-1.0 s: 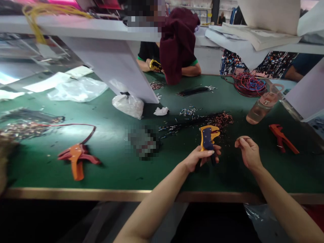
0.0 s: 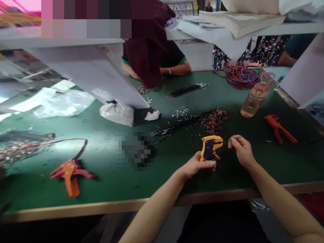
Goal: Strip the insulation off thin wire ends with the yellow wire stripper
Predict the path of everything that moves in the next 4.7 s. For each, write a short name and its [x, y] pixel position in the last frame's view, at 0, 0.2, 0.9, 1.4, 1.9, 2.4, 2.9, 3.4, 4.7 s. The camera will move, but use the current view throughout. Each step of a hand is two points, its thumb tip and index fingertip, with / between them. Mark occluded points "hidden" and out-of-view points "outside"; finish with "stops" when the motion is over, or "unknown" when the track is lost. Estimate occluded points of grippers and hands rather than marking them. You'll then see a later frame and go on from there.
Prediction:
yellow and blue wire stripper: [209, 150] [209, 150] [209, 146] [199, 141] [201, 143] [200, 144] [200, 144] [206, 147] [208, 151]
thin black wire: [246, 141] [245, 141] [248, 144] [252, 151] [245, 160] [240, 168] [241, 170] [248, 137] [244, 136]
left hand: [217, 164]/[218, 160] [217, 164]/[218, 160] [218, 157]/[213, 161] [211, 155]/[211, 146] [213, 159]/[213, 149] [214, 157]/[212, 152] [213, 152]/[205, 161] [213, 166]/[216, 158] [216, 167]/[216, 165]
right hand: [230, 138]/[229, 142] [230, 139]/[229, 142] [229, 139]/[228, 143] [229, 143]/[227, 146] [220, 147]/[217, 151] [215, 151]/[213, 155] [214, 151]/[213, 156] [228, 136]/[228, 140] [225, 139]/[224, 143]

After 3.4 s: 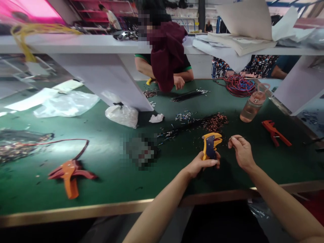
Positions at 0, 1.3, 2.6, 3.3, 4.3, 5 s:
yellow and blue wire stripper: [211, 147] [212, 150] [208, 145] [210, 149] [215, 152] [215, 154]
thin black wire: [248, 138] [245, 137] [251, 160] [247, 172] [251, 145] [250, 145]
left hand: [218, 163]/[220, 158] [221, 165]/[219, 164] [220, 160]/[218, 153] [224, 161]/[218, 164] [224, 170]/[223, 166] [226, 166]/[217, 170]
right hand: [230, 137]/[230, 141] [228, 140]/[226, 144] [225, 148]/[223, 152] [221, 153]/[220, 158] [229, 142]/[229, 148] [230, 142]/[228, 148]

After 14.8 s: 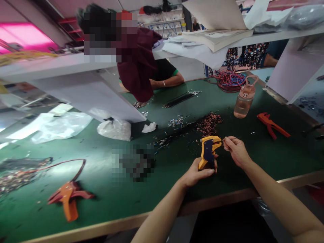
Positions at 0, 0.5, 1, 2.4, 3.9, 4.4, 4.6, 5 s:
yellow and blue wire stripper: [209, 151] [208, 151] [204, 148] [199, 148] [184, 138] [193, 141] [199, 145] [196, 143]
thin black wire: [237, 136] [239, 139] [244, 137] [243, 137] [243, 138] [242, 144] [235, 145] [238, 142]
left hand: [214, 173]/[217, 159] [217, 166]/[213, 166] [210, 169]/[214, 156] [210, 165]/[210, 158] [198, 152]/[196, 140] [203, 157]/[205, 145] [208, 165]/[211, 148] [206, 163]/[210, 147]
right hand: [224, 138]/[223, 142] [224, 139]/[224, 144] [227, 136]/[227, 140] [225, 137]/[225, 142] [223, 139]/[223, 143] [222, 141]/[222, 145] [218, 144]/[219, 149] [220, 143]/[220, 148]

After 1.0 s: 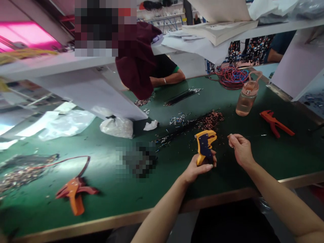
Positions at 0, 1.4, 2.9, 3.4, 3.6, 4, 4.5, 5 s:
yellow and blue wire stripper: [205, 146] [200, 146] [185, 136] [194, 139] [200, 144] [197, 141] [198, 142] [207, 145]
thin black wire: [246, 136] [245, 136] [245, 136] [244, 142] [237, 143] [240, 141] [235, 146] [242, 148]
left hand: [211, 168]/[215, 154] [211, 163]/[211, 157] [199, 151]/[197, 139] [204, 156]/[206, 143] [209, 163]/[212, 147] [207, 162]/[211, 145] [208, 163]/[212, 146] [210, 162]/[217, 152]
right hand: [228, 134]/[228, 139] [227, 135]/[226, 140] [224, 138]/[224, 141] [223, 139]/[224, 143] [219, 142]/[220, 147] [221, 142]/[221, 147] [218, 146]/[216, 149] [222, 148]/[220, 151]

